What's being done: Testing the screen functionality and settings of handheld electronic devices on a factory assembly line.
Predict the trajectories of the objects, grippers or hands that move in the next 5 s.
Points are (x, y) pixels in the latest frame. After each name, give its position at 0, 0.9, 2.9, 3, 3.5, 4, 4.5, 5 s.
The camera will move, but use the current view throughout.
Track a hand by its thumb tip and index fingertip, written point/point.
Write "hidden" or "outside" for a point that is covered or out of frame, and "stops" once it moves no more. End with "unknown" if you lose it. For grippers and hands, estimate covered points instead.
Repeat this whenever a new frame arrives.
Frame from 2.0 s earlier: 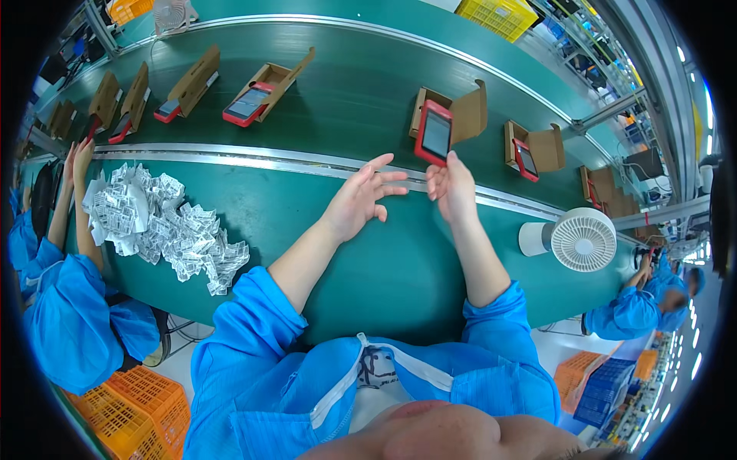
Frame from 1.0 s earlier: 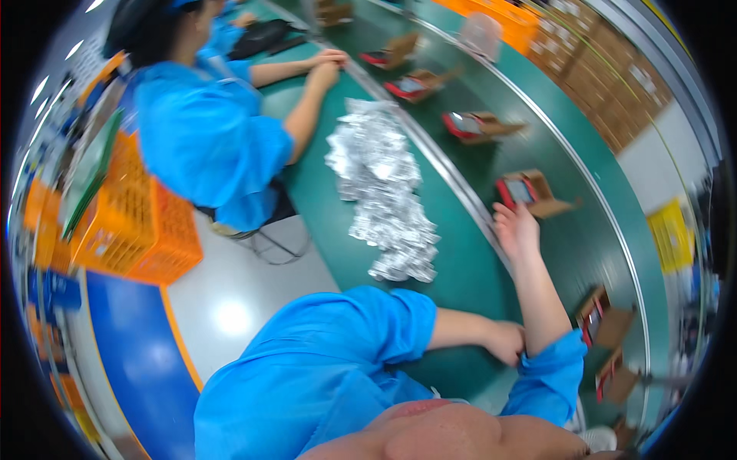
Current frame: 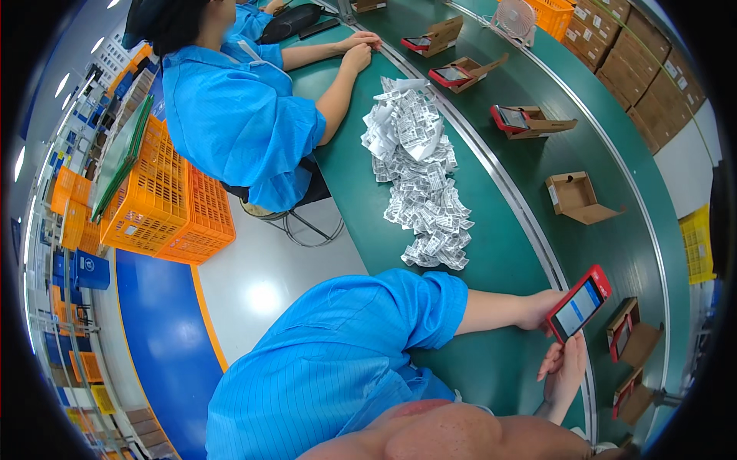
red handheld terminal: (578, 305) (569, 319) (560, 309) (560, 309) (558, 307) (557, 306) (555, 309) (553, 302)
left hand: (581, 289)/(587, 313) (578, 299)/(585, 312) (549, 329)/(573, 303) (549, 329)/(573, 303) unknown
right hand: (581, 336)/(570, 328) (586, 332)/(577, 318) (573, 322)/(560, 318) (572, 321)/(560, 318) (573, 320)/(559, 317) (570, 318)/(558, 316) stops

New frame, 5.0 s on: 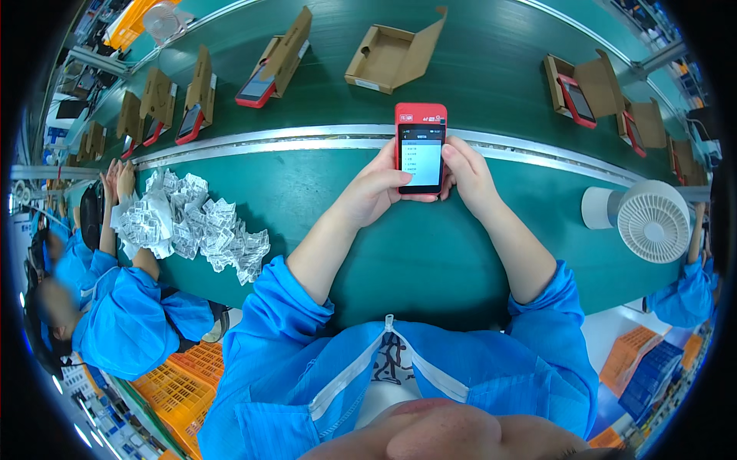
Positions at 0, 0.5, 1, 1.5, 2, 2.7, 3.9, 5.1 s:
red handheld terminal: (420, 151) (414, 125) (453, 71) (483, 67) stops
red handheld terminal: (256, 89) (256, 89) (256, 89) (256, 89) (256, 89) (280, 140) (399, 135) (403, 142)
left hand: (416, 174)/(423, 131) (373, 133)/(403, 117) (438, 157)/(436, 121) (438, 188)/(447, 198) (454, 181)/(466, 159) (420, 141)/(435, 147) (373, 123)/(411, 122) (402, 179)/(402, 122)
right hand: (450, 145)/(434, 150) (444, 145)/(426, 159) (465, 79)/(451, 92) (385, 87)/(377, 117) (309, 78)/(302, 92) (346, 122)/(337, 144) (436, 130)/(416, 116) (422, 140)/(410, 134)

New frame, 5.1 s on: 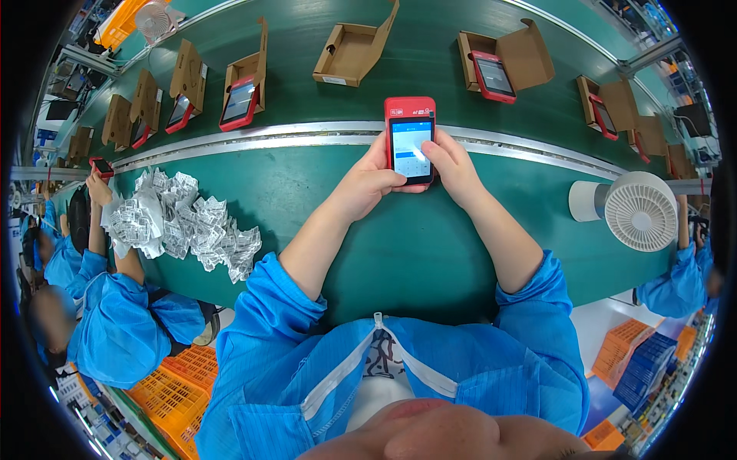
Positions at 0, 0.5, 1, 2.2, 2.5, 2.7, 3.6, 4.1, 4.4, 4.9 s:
red handheld terminal: (411, 141) (409, 142) (411, 144) (398, 78) (417, 65) (422, 61) (435, 61) stops
red handheld terminal: (238, 103) (238, 103) (238, 103) (238, 103) (238, 103) (238, 103) (316, 101) (386, 110) (394, 130) (390, 133)
left hand: (408, 179)/(409, 123) (407, 176)/(407, 123) (406, 180)/(411, 128) (415, 168)/(427, 122) (430, 178)/(449, 174) (429, 179)/(443, 182) (421, 164)/(434, 158) (355, 117)/(390, 107) (385, 151)/(396, 112) (391, 167)/(392, 117)
right hand: (429, 141)/(416, 135) (428, 140)/(415, 136) (427, 142)/(414, 134) (432, 85)/(412, 114) (439, 66)/(422, 79) (441, 63)/(422, 78) (337, 96)/(331, 120) (422, 123)/(418, 107) (418, 125)/(405, 118) (409, 130)/(403, 130)

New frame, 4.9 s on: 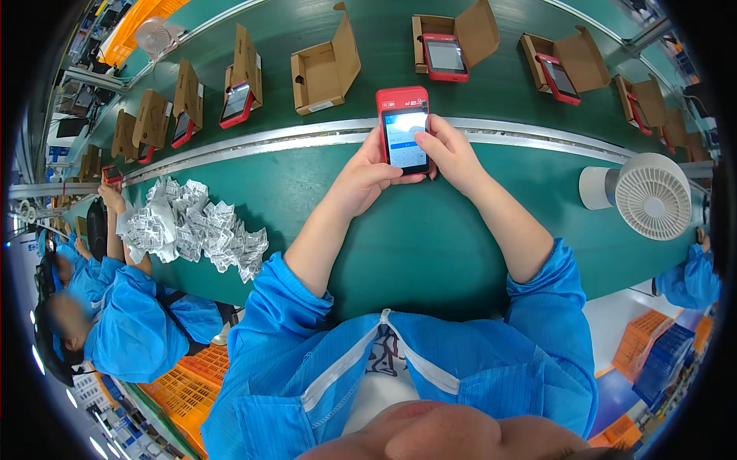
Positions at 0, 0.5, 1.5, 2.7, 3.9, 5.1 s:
red handheld terminal: (404, 133) (403, 134) (398, 133) (379, 114) (426, 70) (426, 70)
red handheld terminal: (236, 105) (236, 105) (236, 105) (236, 105) (301, 93) (379, 152)
left hand: (403, 170)/(404, 118) (403, 170)/(403, 118) (399, 168)/(397, 117) (373, 130)/(383, 103) (444, 166)/(447, 162) (377, 112)/(422, 117)

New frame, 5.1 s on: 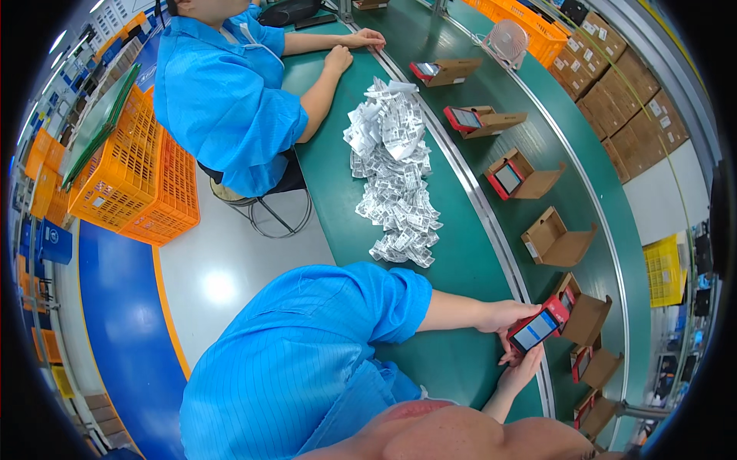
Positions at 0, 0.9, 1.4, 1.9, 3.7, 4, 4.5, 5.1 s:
red handheld terminal: (537, 327) (552, 322) (552, 323) (548, 324) (539, 280) (551, 262) (555, 279) (555, 279)
left hand: (544, 302)/(547, 330) (516, 329)/(539, 310) (516, 332)/(540, 310) (510, 331)/(538, 310) (517, 291)/(534, 279) (522, 294)/(530, 284) (500, 325)/(510, 324) (500, 321)/(507, 323)
right hand: (545, 348)/(539, 334) (528, 335)/(525, 321) (531, 333)/(526, 322) (533, 330)/(524, 320) (531, 308)/(515, 302) (555, 288)/(536, 287) (528, 307)/(517, 310) (530, 303)/(520, 306)

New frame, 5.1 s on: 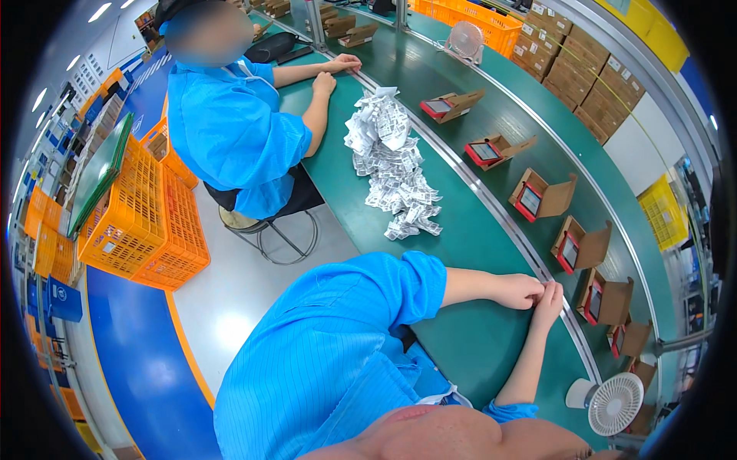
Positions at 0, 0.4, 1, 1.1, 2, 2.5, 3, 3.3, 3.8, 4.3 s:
red handheld terminal: (529, 201) (529, 201) (529, 201) (529, 201) (543, 210) (529, 237) (531, 252) stops
left hand: (534, 302)/(541, 302) (530, 298)/(538, 298) (530, 295)/(537, 293) (530, 295)/(537, 294) (510, 277)/(515, 283) (512, 222)/(527, 241) (506, 270)/(521, 249) (504, 271)/(520, 251) (500, 272)/(518, 251) (498, 270)/(516, 249)
right hand: (558, 282)/(549, 287) (553, 278)/(545, 282) (552, 272)/(544, 277) (552, 273)/(544, 277) (548, 228)/(535, 228) (529, 266)/(521, 261) (520, 271)/(522, 260) (520, 269)/(521, 261) (522, 265)/(517, 265) (519, 263)/(515, 263)

